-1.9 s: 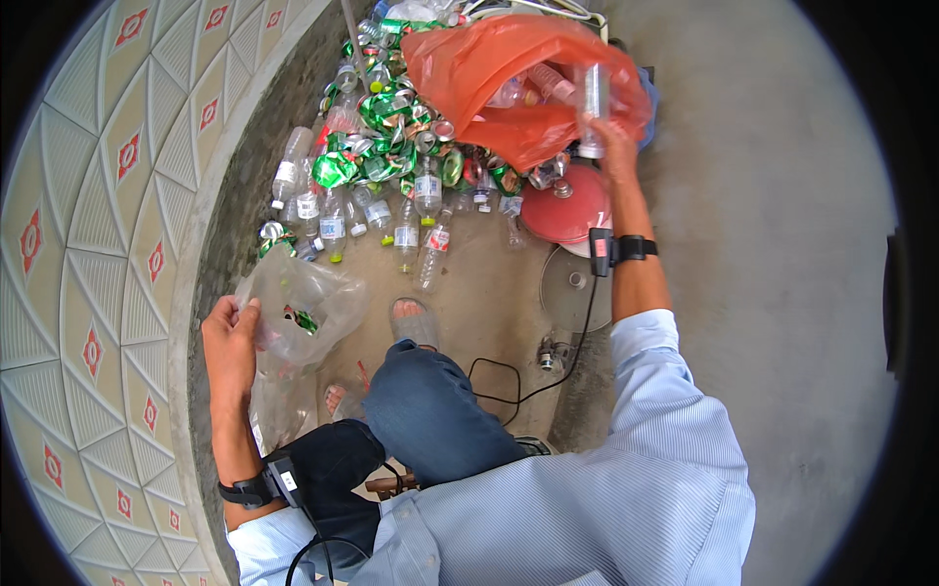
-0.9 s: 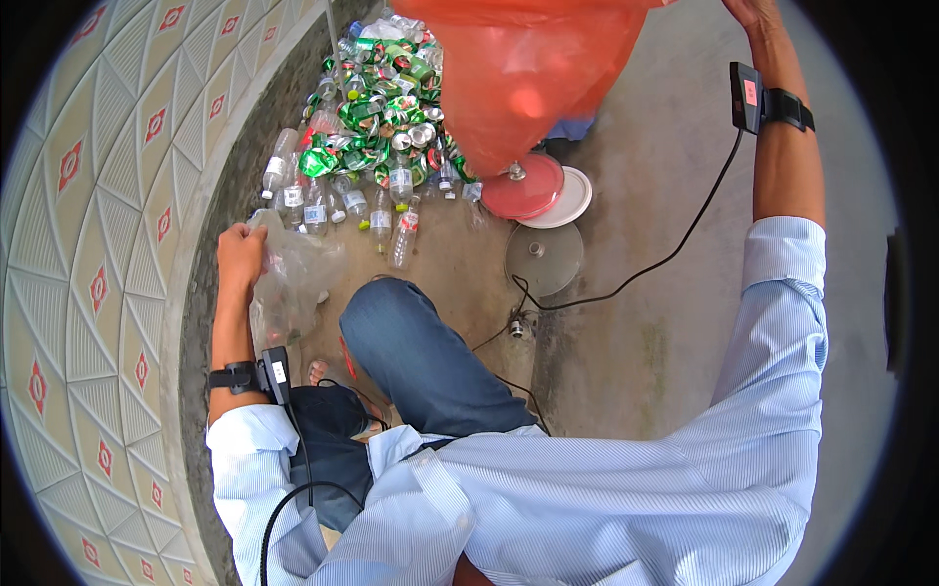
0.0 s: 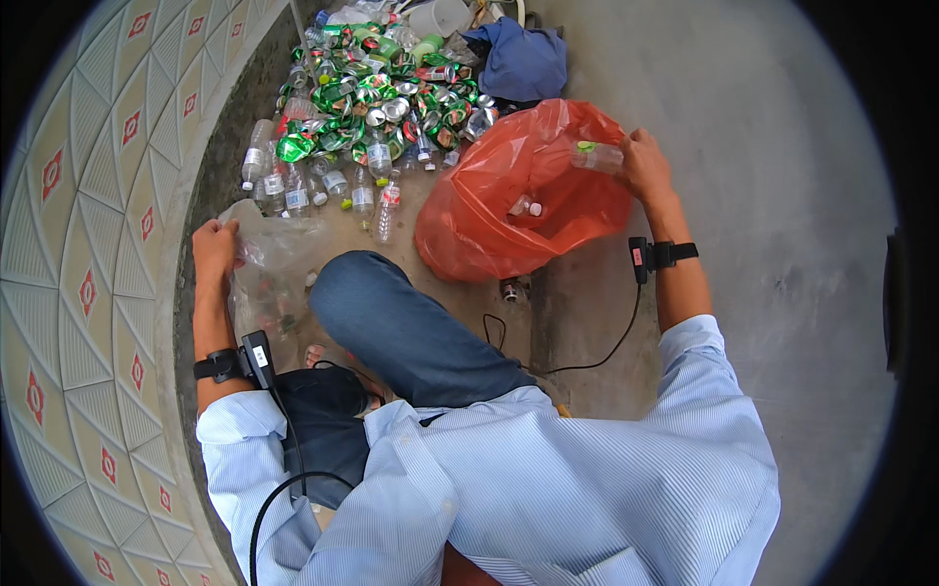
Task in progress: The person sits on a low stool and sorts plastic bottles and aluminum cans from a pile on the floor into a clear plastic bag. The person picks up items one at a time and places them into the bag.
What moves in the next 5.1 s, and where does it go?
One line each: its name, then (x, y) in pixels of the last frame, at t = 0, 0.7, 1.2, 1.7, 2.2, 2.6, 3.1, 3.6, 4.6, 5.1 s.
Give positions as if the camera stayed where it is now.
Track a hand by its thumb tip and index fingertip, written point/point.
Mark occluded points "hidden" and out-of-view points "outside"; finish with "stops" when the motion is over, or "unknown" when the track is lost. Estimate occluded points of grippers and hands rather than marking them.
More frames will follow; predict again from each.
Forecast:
red plastic bag: (521, 190) (523, 191) (523, 217) (516, 207) (529, 203) (529, 203) (529, 203) (529, 203) (529, 203) (504, 209)
clear plastic bag: (274, 271) (273, 267) (271, 267) (269, 271) (266, 269) (268, 262) (253, 253) (263, 259) (269, 273) (266, 276)
clear bottle with white cap: (594, 157) (530, 216) hidden hidden hidden hidden hidden hidden hidden hidden
clear bottle with red label: (386, 209) (386, 209) (386, 209) (386, 209) (386, 209) (386, 209) (389, 230) (364, 225) (603, 184) (544, 181)
left hand: (234, 220)/(233, 236) (225, 224)/(224, 239) (220, 224)/(221, 239) (215, 230)/(219, 244) (214, 239)/(218, 249) (224, 241)/(227, 250) (210, 252)/(215, 257) (218, 242)/(222, 254) (215, 227)/(212, 244) (212, 228)/(211, 244)
right hand: (617, 158)/(625, 149) (528, 237)/(521, 217) (585, 315)/(584, 298) (521, 183)/(518, 183) (473, 153)/(507, 117) (380, 201)/(388, 206) (387, 204)/(394, 207) (377, 208)/(382, 207) (638, 181)/(663, 177) (577, 169)/(598, 155)

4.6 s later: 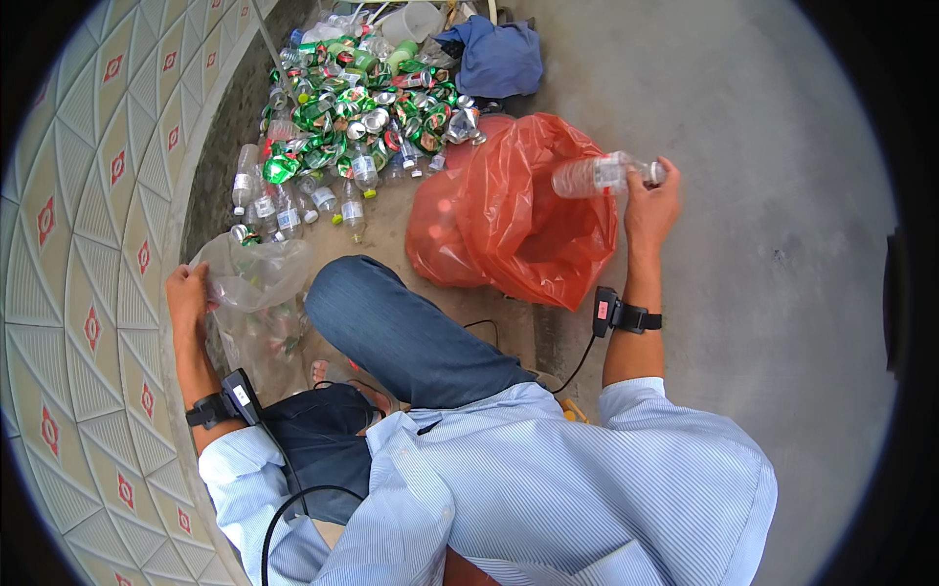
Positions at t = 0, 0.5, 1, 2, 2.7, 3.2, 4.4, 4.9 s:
red plastic bag: (514, 209) (493, 212) (497, 215) (528, 194) stops
clear plastic bag: (260, 300) (257, 304) (258, 303) (244, 305) (233, 291) (230, 281) (232, 311) (239, 317)
clear bottle with red label: (594, 177) (530, 181) (549, 209) hidden hidden hidden hidden hidden
crushed green Tsingtao can: hidden hidden hidden hidden hidden (366, 130) (265, 216) (236, 300)
left hand: (203, 261)/(201, 278) (201, 263)/(201, 278) (200, 265)/(200, 279) (183, 286)/(186, 306) (190, 291)/(185, 312) (193, 292)/(186, 313) (172, 314)/(174, 305) (173, 318)/(171, 316)
right hand: (631, 170)/(659, 163) (564, 164)/(585, 146) (573, 183)/(591, 155) (386, 192)/(386, 165) (371, 170)/(383, 166) (362, 142)/(366, 126) (277, 201)/(272, 200) (278, 252)/(281, 231)

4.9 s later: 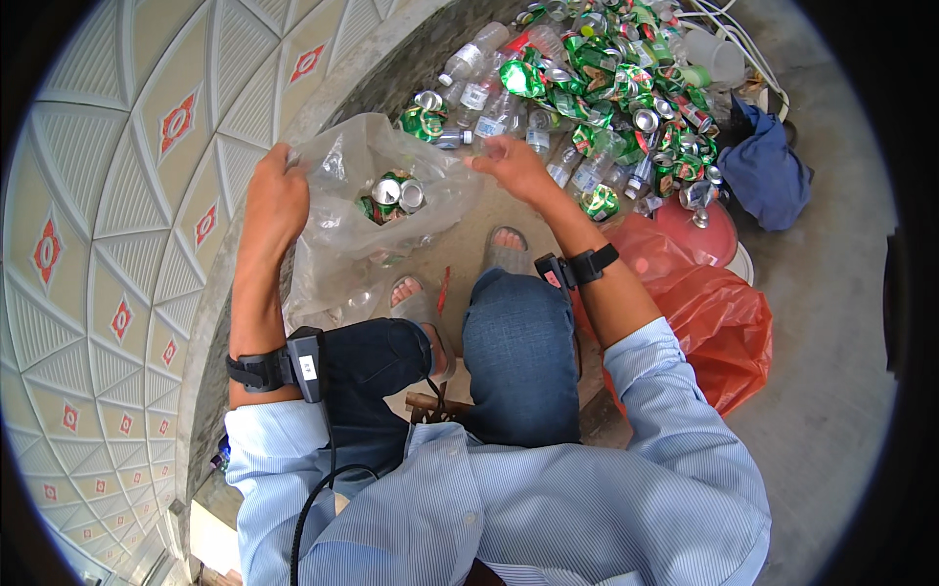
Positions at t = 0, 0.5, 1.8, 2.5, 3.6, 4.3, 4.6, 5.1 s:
clear plastic bag: (374, 208) (329, 222) (351, 215) (370, 185) (357, 230) (345, 225) (345, 230) (354, 216)
crushed green can: (428, 104) (428, 104) (428, 104) (440, 107) (399, 167) hidden hidden hidden
left hand: (295, 165)/(293, 156) (203, 209)/(186, 205) (261, 183)/(259, 203) (301, 165)/(294, 177) (291, 189)/(283, 211) (263, 166)/(272, 192) (245, 189)/(247, 221) (258, 190)/(254, 224)
right hand: (465, 168)/(481, 144) (449, 195)/(431, 173) (453, 148)/(460, 151) (456, 109)/(458, 105) (464, 167)/(447, 147) (403, 262)/(387, 236) (429, 149)/(409, 147) (437, 148)/(430, 130)

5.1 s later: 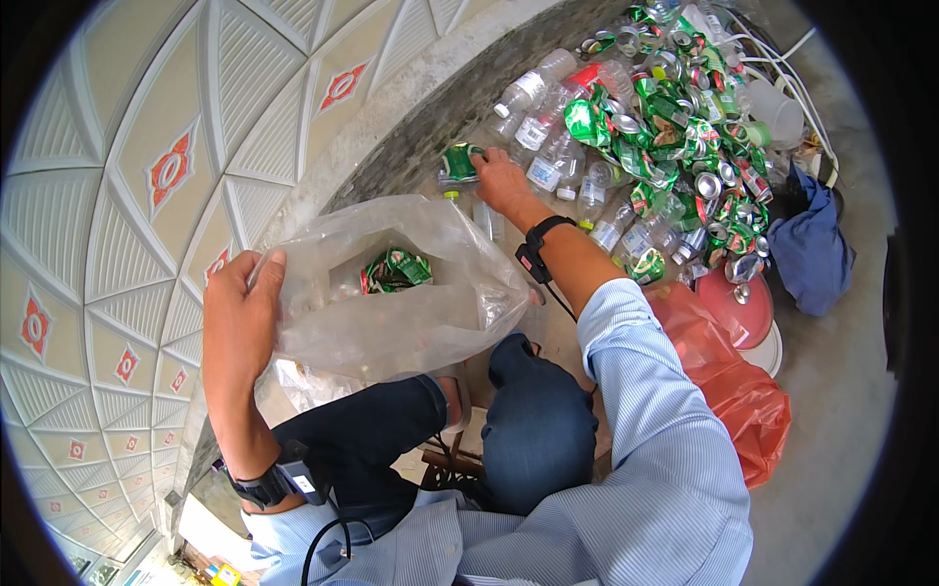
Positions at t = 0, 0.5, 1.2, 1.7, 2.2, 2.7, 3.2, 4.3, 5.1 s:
red plastic bag: (726, 388) (726, 388) (726, 388) (726, 388) (726, 388) (726, 388) (726, 388) (726, 388) (678, 391)
clear plastic bag: (393, 293) (392, 299) (401, 313) (404, 295) (368, 277) (363, 286) (384, 278) (410, 253) (401, 255)
crushed green can: (462, 163) (519, 142) hidden hidden hidden hidden hidden hidden hidden
clear bottle with white cap and green label: hidden hidden hidden hidden (461, 297) (461, 297) hidden (754, 460) (697, 456)
left hand: (279, 255)/(274, 287) (290, 245)/(285, 274) (305, 238)/(296, 262) (307, 229)/(296, 249) (237, 215)/(241, 228) (218, 241)/(218, 256) (245, 243)/(247, 278) (338, 163)/(325, 178) (292, 175)/(287, 174)
right hand: (484, 184)/(478, 162) (523, 151)/(527, 149) (451, 285)/(435, 240) (525, 260)/(545, 229) (505, 229)/(503, 202) (496, 239)/(504, 240) (478, 246)/(493, 241) (758, 478)/(752, 459) (736, 433)/(749, 420)

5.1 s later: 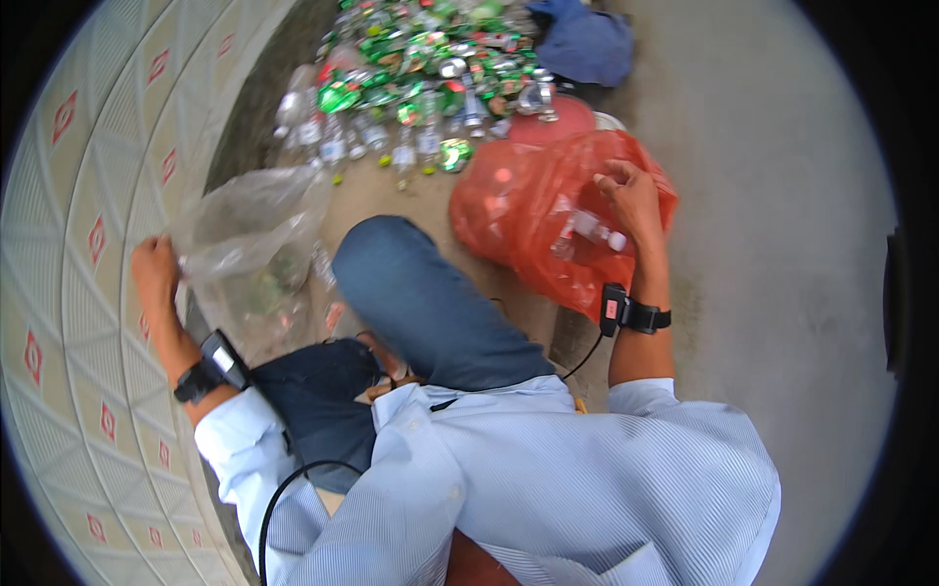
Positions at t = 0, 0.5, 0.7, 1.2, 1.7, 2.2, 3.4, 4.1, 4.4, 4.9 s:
red plastic bag: (558, 217) (579, 205) (579, 205) (579, 205) (579, 205) (579, 205) (559, 217) (579, 201) stops
clear plastic bag: (257, 252) (238, 271) (238, 281) (237, 273) (240, 266) (255, 246) (258, 247) (254, 255) (257, 250) (254, 243)
clear bottle with yellow cap: hidden (324, 249) (324, 249) (335, 237) (345, 226) (466, 132) (567, 252) stops
left hand: (165, 236)/(163, 243) (136, 274)/(135, 283) (133, 298)/(135, 310) (137, 305)/(147, 321) (146, 287)/(154, 302) (170, 232)/(170, 243) (180, 224)/(179, 233) (182, 235)/(181, 252) (182, 239)/(181, 258) (179, 251)/(180, 272)
right hand: (597, 180)/(605, 166) (363, 234)/(365, 226) (339, 234)/(345, 227) (307, 247)/(310, 223) (337, 219)/(348, 202) (477, 132)/(494, 110) (622, 219)/(646, 204) (426, 181)/(432, 170) (405, 200)/(414, 203) (420, 157)/(450, 158)

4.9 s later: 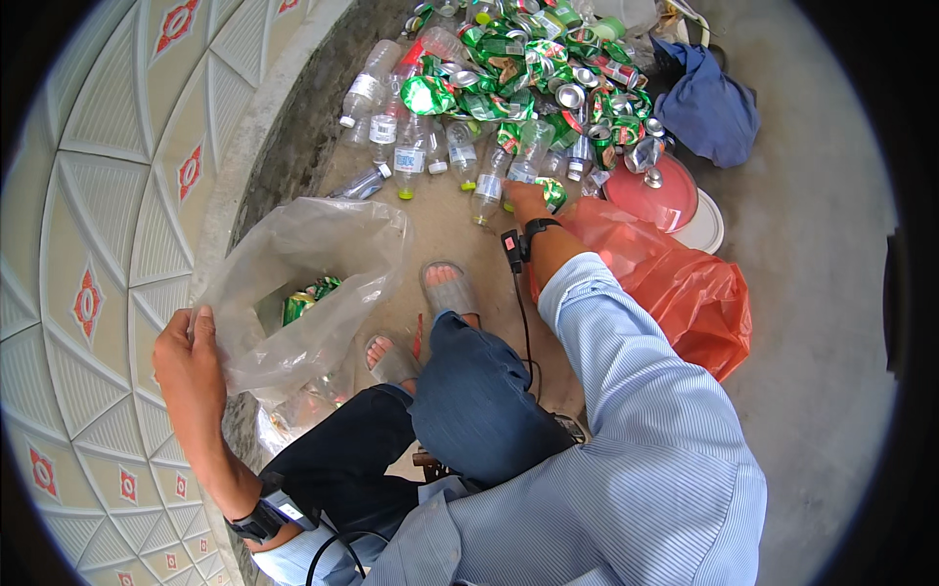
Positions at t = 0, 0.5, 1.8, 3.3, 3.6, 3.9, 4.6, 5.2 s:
red plastic bag: (668, 286) (668, 286) (633, 304) (649, 298) (649, 298) (649, 298) (649, 298) (634, 268)
clear plastic bag: (305, 305) (315, 313) (309, 285) (306, 304) (307, 314) (311, 305) (309, 275) (305, 282)
clear bottle with yellow cap: (525, 164) (526, 158) (700, 422) stops
clear bottle with blue-white label: (489, 185) (489, 185) (489, 185) (488, 183) (476, 181) (513, 153) (702, 381) (687, 255)
left hand: (203, 311)/(205, 330) (213, 285)/(210, 300) (219, 247)/(212, 262) (206, 303)/(209, 306) (204, 293)/(205, 296) (212, 263)/(208, 264) (216, 234)/(211, 235) (211, 242)/(207, 247)
right hand: (502, 182)/(533, 189) (501, 175)/(507, 186) (707, 367)/(723, 358) (469, 194)/(481, 204) (463, 195)/(465, 207) (530, 211)/(522, 202) (711, 424)/(707, 418) (706, 282)/(689, 292)

